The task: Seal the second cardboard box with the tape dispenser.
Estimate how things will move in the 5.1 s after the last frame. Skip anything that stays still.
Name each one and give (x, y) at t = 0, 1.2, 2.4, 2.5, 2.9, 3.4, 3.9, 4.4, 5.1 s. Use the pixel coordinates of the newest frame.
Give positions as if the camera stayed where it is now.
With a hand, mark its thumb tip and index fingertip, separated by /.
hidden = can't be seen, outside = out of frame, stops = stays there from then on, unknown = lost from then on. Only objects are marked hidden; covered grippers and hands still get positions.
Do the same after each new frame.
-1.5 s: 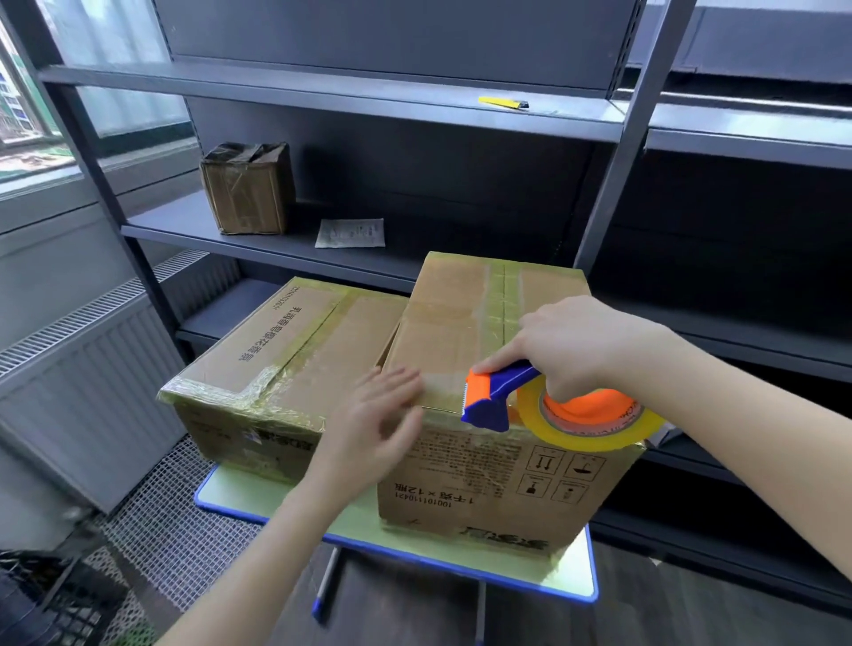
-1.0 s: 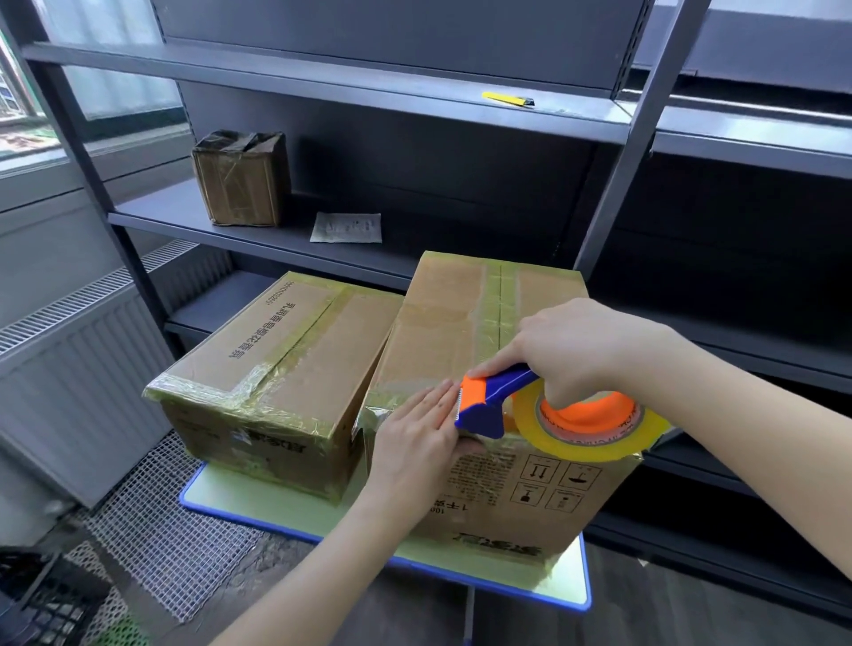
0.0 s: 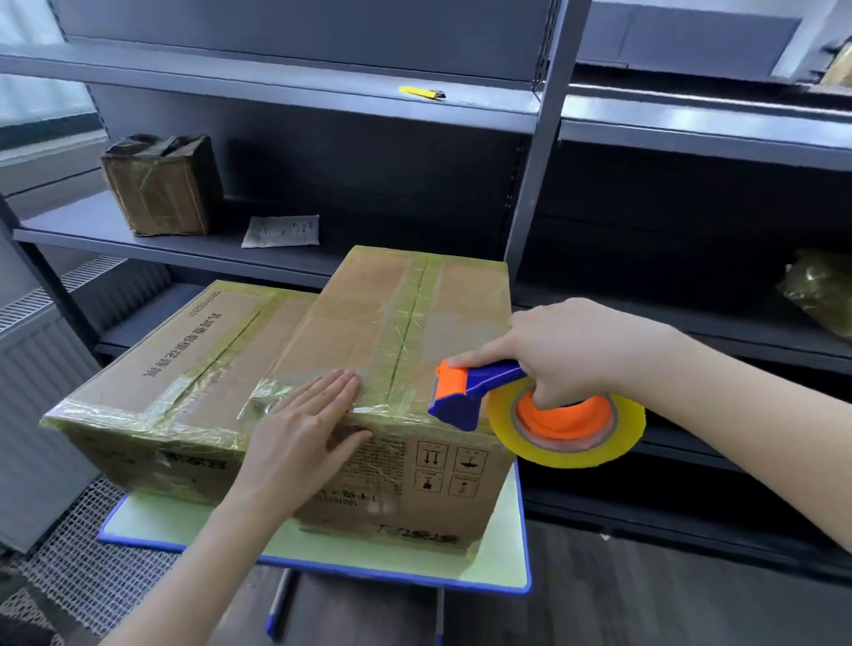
orange and blue tape dispenser with yellow tape: (539, 410) (609, 440) (614, 508) (605, 506) (612, 474) (476, 294) (396, 322) (402, 328) (402, 328)
left hand: (369, 430)/(352, 380) (502, 451)/(476, 402) (490, 435)/(481, 403) (505, 425)/(485, 400) (494, 423)/(487, 396) (376, 401)/(373, 394) (246, 383)/(233, 390) (250, 393)/(246, 408) (231, 396)/(235, 404)
right hand: (512, 369)/(426, 342) (579, 397)/(504, 364) (605, 469)/(525, 441) (597, 466)/(518, 428) (608, 442)/(540, 392) (460, 302)/(462, 255) (378, 359)/(377, 288) (243, 390)/(249, 366) (253, 395)/(239, 363)

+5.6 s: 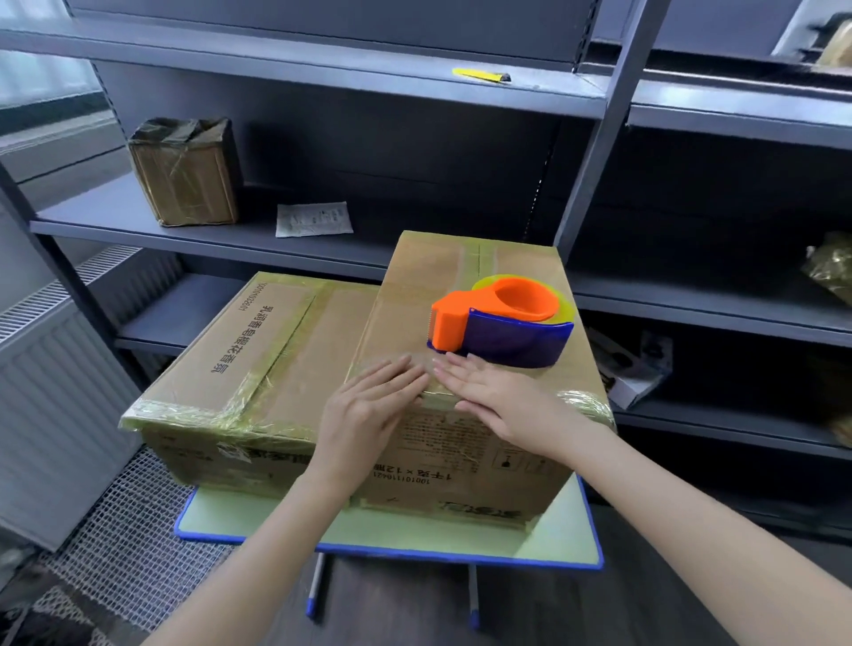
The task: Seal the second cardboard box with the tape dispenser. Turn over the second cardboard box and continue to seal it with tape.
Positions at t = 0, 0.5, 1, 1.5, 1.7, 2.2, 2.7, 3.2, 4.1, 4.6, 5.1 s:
orange and blue tape dispenser with yellow tape: (502, 321) (502, 321) (502, 321) (502, 321) (502, 321) (502, 321) (502, 321) (502, 321) (485, 314) (399, 265) (261, 289)
left hand: (417, 398)/(426, 376) (506, 410)/(501, 387) (578, 417)/(564, 390) (604, 417)/(594, 393) (606, 415)/(596, 394) (612, 424)/(592, 395) (597, 413)/(596, 396) (573, 419)/(597, 398) (478, 360)/(482, 350) (412, 284)/(412, 282) (263, 300)/(257, 301)
right hand: (450, 398)/(432, 359) (516, 409)/(495, 359) (584, 391)/(556, 362) (603, 417)/(573, 370) (601, 423)/(574, 369) (595, 425)/(571, 370) (594, 421)/(573, 372) (590, 413)/(573, 372) (479, 317)/(493, 307) (411, 245)/(428, 247) (307, 312)/(305, 308)

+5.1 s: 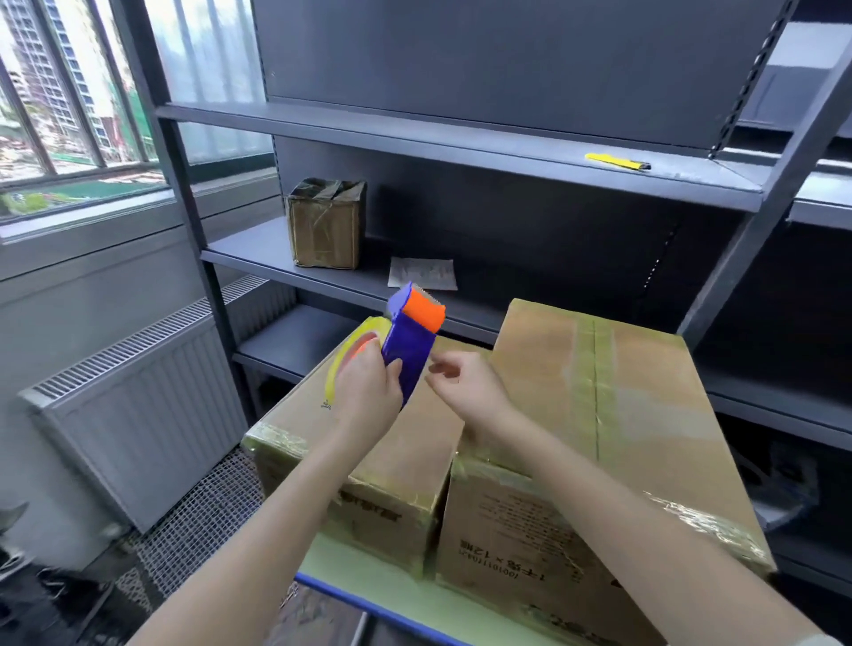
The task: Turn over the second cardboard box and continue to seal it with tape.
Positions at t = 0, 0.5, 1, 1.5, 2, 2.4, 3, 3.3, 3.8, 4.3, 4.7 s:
orange and blue tape dispenser with yellow tape: (390, 344) (366, 410) (370, 417) (374, 425) stops
large cardboard box printed 84 disinfectant: (592, 459) (592, 459) (595, 469) (620, 462) (686, 474) (725, 501) (678, 514) (658, 511) (634, 471) (679, 499) (703, 496)
left hand: (391, 354)/(384, 353) (391, 421)/(378, 396) (394, 425)/(379, 406) (466, 444)/(464, 420) (558, 440)/(542, 439) (643, 461)/(599, 439) (647, 482)/(594, 443) (614, 474)/(565, 432) (674, 444)/(629, 389) (745, 478)/(775, 438) (667, 463)/(655, 432)
right hand: (427, 372)/(423, 366) (427, 418)/(440, 425) (437, 457)/(454, 449) (487, 427)/(502, 428) (701, 432)/(683, 421) outside (827, 553)/(831, 513) (801, 539)/(808, 509) (789, 539)/(788, 519) (754, 428)/(746, 403) outside/(847, 403)

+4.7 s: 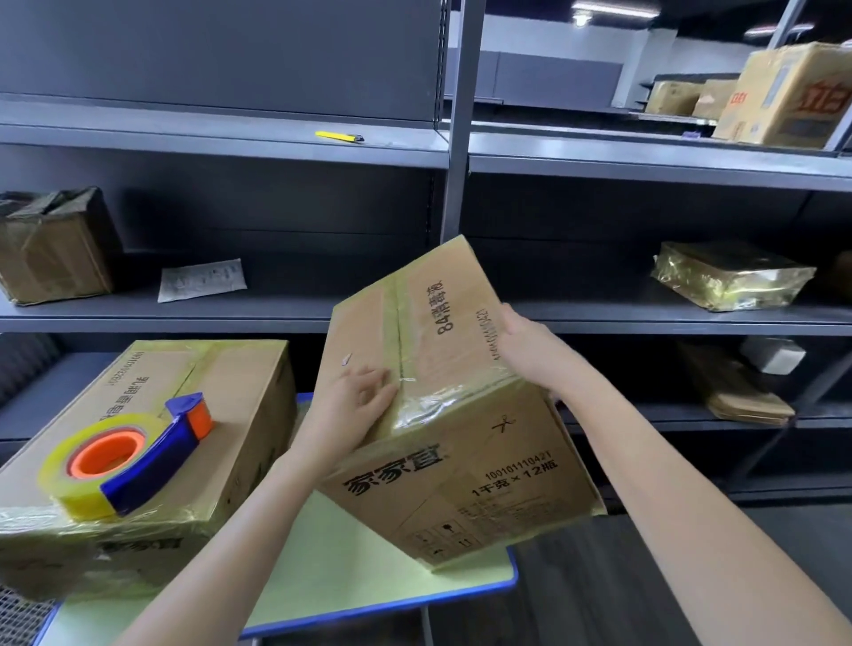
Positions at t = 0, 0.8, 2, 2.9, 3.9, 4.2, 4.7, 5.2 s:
orange and blue tape dispenser with yellow tape: (125, 457) (125, 457) (125, 457) (125, 457) (125, 457) (133, 441) (122, 428) (248, 291)
large cardboard box printed 84 disinfectant: (446, 400) (421, 424) (408, 425) (421, 435) (421, 407) (410, 410) stops
left hand: (395, 384)/(391, 363) (371, 398)/(347, 370) (348, 350)/(345, 328) (383, 382)/(363, 357) (277, 369)/(293, 359) (172, 436)/(130, 446) (152, 425)/(123, 445) (289, 320)/(264, 322)
right hand: (502, 333)/(498, 298) (481, 378)/(500, 364) (309, 442)/(388, 367) (428, 438)/(429, 377) (357, 381)/(360, 367) (273, 384)/(277, 377) (245, 376)/(252, 370) (251, 311)/(268, 308)

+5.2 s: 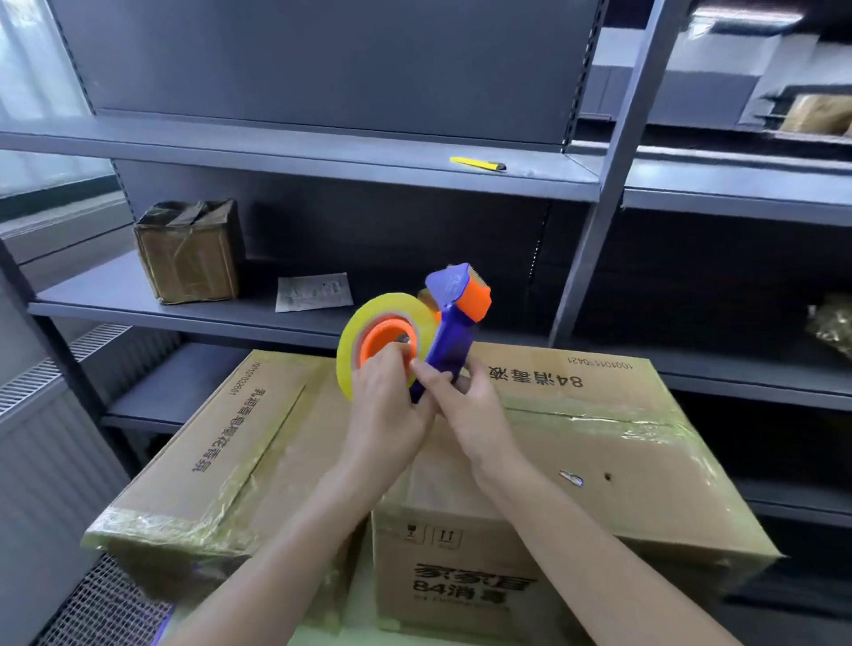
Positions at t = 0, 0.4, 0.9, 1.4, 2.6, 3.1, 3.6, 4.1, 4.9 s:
orange and blue tape dispenser with yellow tape: (410, 340) (593, 369) (635, 394) (605, 398) (551, 378) (539, 380) (542, 381) (536, 383) (597, 389)
left hand: (443, 373)/(420, 374) (518, 325)/(537, 353) (530, 362)/(538, 365) (476, 404)/(495, 392) (383, 375)/(381, 382) (393, 392)/(396, 381) (385, 402)/(390, 399) (486, 433)/(449, 374) (498, 444)/(449, 373)
right hand: (412, 362)/(424, 358) (571, 373)/(595, 341) (607, 398)/(580, 329) (573, 378)/(543, 312) (514, 382)/(477, 343) (489, 371)/(468, 350) (492, 377)/(469, 347) (480, 380)/(461, 352) (578, 384)/(520, 359)

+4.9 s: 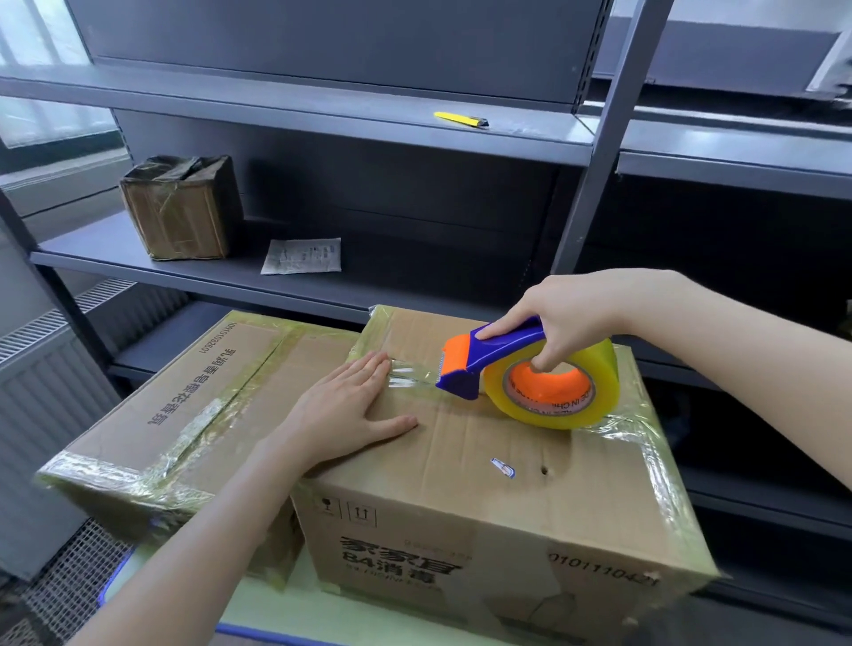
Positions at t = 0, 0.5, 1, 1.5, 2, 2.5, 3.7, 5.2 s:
orange and blue tape dispenser with yellow tape: (527, 373) (570, 380) (557, 382) (542, 381) (593, 388) (587, 390) (682, 419) (779, 491)
left hand: (419, 424)/(396, 345) (430, 416)/(397, 342) (479, 432)/(449, 359) (446, 424)/(423, 351) (484, 431)/(447, 350) (536, 446)/(497, 359) (617, 483)/(564, 382) (676, 509)/(625, 396)
right hand: (520, 367)/(463, 335) (540, 371)/(494, 342) (534, 376)/(477, 344) (532, 367)/(471, 334) (579, 372)/(518, 343) (566, 382)/(508, 337) (673, 410)/(606, 361) (784, 487)/(716, 416)

